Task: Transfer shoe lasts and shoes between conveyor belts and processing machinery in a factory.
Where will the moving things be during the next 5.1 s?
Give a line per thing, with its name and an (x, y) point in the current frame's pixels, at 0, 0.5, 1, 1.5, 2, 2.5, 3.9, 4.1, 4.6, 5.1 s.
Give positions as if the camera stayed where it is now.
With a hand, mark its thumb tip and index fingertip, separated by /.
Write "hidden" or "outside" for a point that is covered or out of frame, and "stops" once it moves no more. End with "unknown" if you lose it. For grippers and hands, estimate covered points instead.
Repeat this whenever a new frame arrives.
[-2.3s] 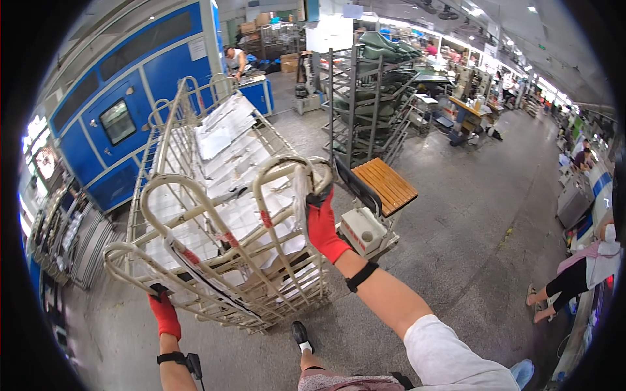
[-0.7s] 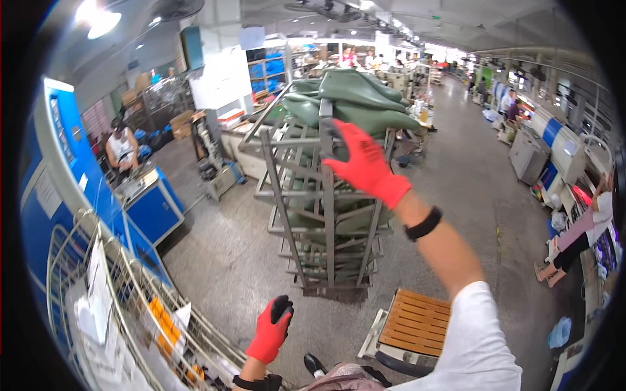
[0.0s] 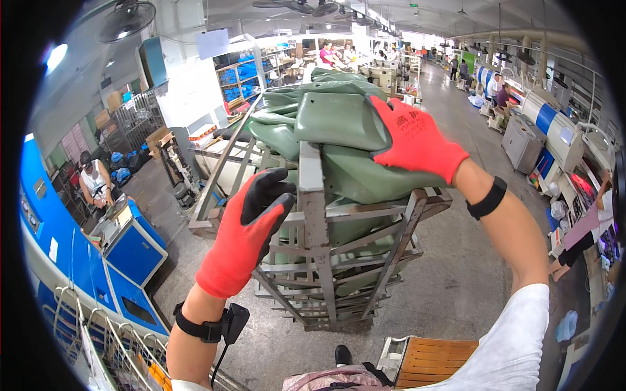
green shoe last: (340, 119) (279, 106) (114, 248) (94, 368) hidden hidden hidden hidden hidden hidden
green shoe last: (377, 178) (373, 144) (368, 115) (50, 220) hidden hidden hidden hidden hidden hidden
left hand: (285, 203)/(286, 181) (304, 170)/(303, 145) (143, 269)/(138, 259) (113, 371)/(105, 365) unknown
right hand: (378, 155)/(379, 95) (354, 160)/(351, 60) (373, 99)/(368, 75) (65, 216)/(47, 196) unknown

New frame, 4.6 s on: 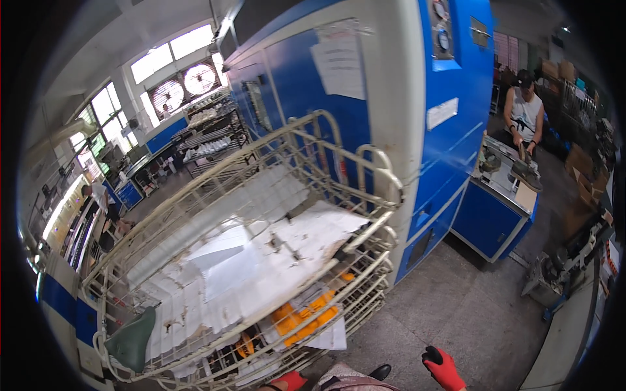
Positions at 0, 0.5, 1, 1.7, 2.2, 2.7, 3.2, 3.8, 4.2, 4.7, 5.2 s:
brown gum-soled sneaker: hidden (526, 178) (526, 178) (526, 178) (525, 178) (548, 198) (569, 219) (605, 261) (605, 259) (605, 249) (606, 248)
brown gum-soled sneaker: hidden (533, 168) (533, 168) (533, 168) (528, 170) (575, 231) hidden hidden hidden hidden hidden
green shoe last: hidden hidden (519, 165) (519, 165) (519, 162) hidden hidden (611, 242) (608, 237) hidden hidden
green shoe last: hidden hidden (525, 161) (525, 161) (523, 164) (577, 227) hidden hidden hidden hidden hidden
left hand: (302, 382)/(302, 380) (424, 312)/(417, 314) (499, 255)/(497, 257) (533, 183)/(520, 184) (526, 176)/(514, 174) (523, 177)/(519, 176) (565, 223)/(566, 219) (600, 258)/(600, 261) (598, 254)/(598, 261) (599, 247)/(601, 255) (604, 244)/(606, 249)
right hand: (423, 361)/(427, 350) (498, 314)/(500, 306) (532, 304)/(531, 305) (546, 192)/(548, 185) (530, 183)/(530, 170) (575, 236)/(576, 245) unknown

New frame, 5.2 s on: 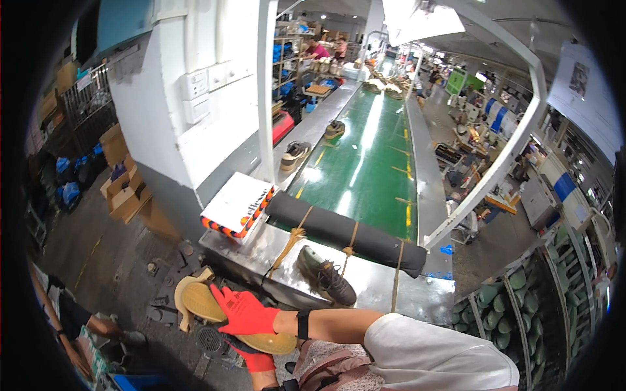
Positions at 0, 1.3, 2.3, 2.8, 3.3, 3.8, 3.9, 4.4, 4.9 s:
brown gum-soled sneaker: (235, 316) hidden (276, 244) (284, 240) hidden hidden hidden (289, 241) (283, 239)
green shoe last: hidden (234, 326) (384, 261) (368, 224) hidden hidden hidden hidden (377, 275)
dark sneaker with white stripe: (295, 156) (295, 156) (295, 156) (295, 156) (296, 158) (328, 146) (334, 131) (349, 136) (349, 136)
left hand: (226, 328)/(234, 304) outside (279, 258)/(257, 238) (294, 245)/(282, 229) (289, 251)/(281, 239) (287, 255)/(283, 244) (287, 257)/(281, 246) (290, 254)/(281, 244) (301, 268)/(282, 248)
right hand: (224, 331)/(215, 284) (234, 314)/(222, 327) (380, 285)/(390, 269) (324, 187)/(329, 172) (285, 173)/(289, 163) (318, 155)/(322, 145) (321, 143)/(327, 128) (345, 237)/(354, 225) (367, 288)/(373, 275)

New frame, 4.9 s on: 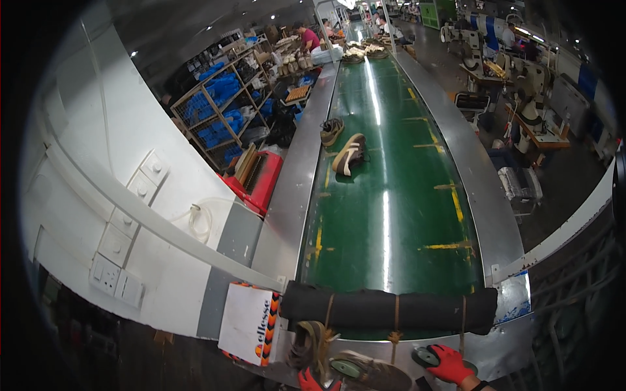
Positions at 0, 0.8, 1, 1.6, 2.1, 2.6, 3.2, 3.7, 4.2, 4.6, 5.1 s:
brown gum-soled sneaker: (374, 373) (372, 381) outside outside outside outside outside outside outside (343, 349) (344, 351)
green shoe last: (435, 360) (443, 356) (439, 388) (445, 372) (445, 372) (445, 372) (445, 372) (445, 372) (445, 372) (445, 372) (437, 358)
green shoe last: (347, 369) (344, 381) outside hidden hidden hidden outside outside (410, 369) (459, 345) (460, 342)
left hand: (340, 381)/(311, 367) (361, 387)/(351, 381) outside outside outside outside outside outside outside (335, 355)/(316, 338) (331, 350)/(321, 334)
right hand: (426, 371)/(433, 349) (434, 357)/(444, 332) (403, 386)/(403, 350) outside outside outside outside outside (420, 386)/(433, 348) (454, 360)/(461, 338) (430, 371)/(432, 352)

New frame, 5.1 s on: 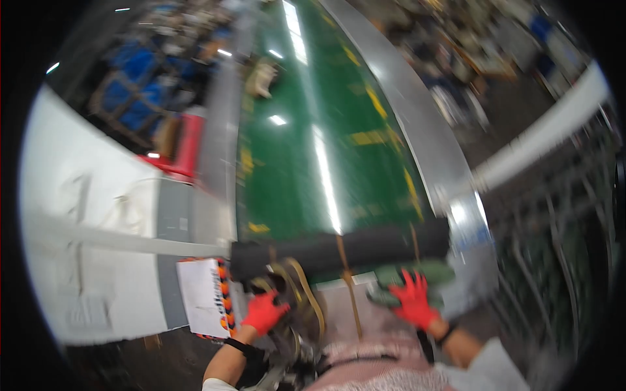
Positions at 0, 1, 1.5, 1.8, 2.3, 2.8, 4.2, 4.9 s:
brown gum-soled sneaker: (274, 308) (276, 172) stops
brown gum-soled sneaker: (301, 303) (286, 189) stops
green shoe last: (396, 296) (411, 299) (423, 304) (449, 333) outside hidden hidden hidden
green shoe last: (416, 277) (415, 275) (414, 290) (428, 315) (506, 379) hidden hidden hidden
left hand: (287, 306)/(274, 290) (357, 231)/(353, 219) (397, 299)/(397, 290) (417, 316)/(413, 320) (498, 377)/(496, 373) outside unknown
right hand: (394, 309)/(390, 289) (394, 301)/(390, 301) (397, 319)/(399, 317) (427, 343)/(429, 333) outside unknown

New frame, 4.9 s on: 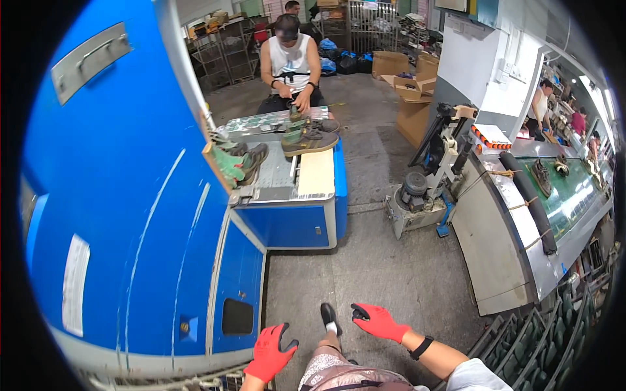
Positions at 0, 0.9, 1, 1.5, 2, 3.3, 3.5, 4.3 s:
brown gum-soled sneaker: (309, 143) (309, 143) (309, 142) (310, 151) (311, 183) (501, 178) (493, 165) (483, 157)
brown gum-soled sneaker: (315, 128) (315, 128) (309, 127) (309, 127) (363, 146) (530, 172) stops
green shoe last: (291, 138) (291, 138) (290, 138) hidden hidden (486, 152) (482, 143) hidden
left hand: (295, 347)/(283, 329) (321, 160)/(306, 144) (318, 153)/(305, 137) (306, 151)/(301, 144) (307, 193)/(293, 175) (495, 181)/(500, 161) (489, 179)/(484, 154) (477, 162)/(469, 157)
right hand: (355, 322)/(356, 308) (326, 138)/(322, 120) (319, 137)/(313, 120) (313, 141)/(307, 125) (365, 162)/(371, 157) (507, 171)/(497, 174) (497, 155)/(495, 150) (484, 151)/(488, 137)

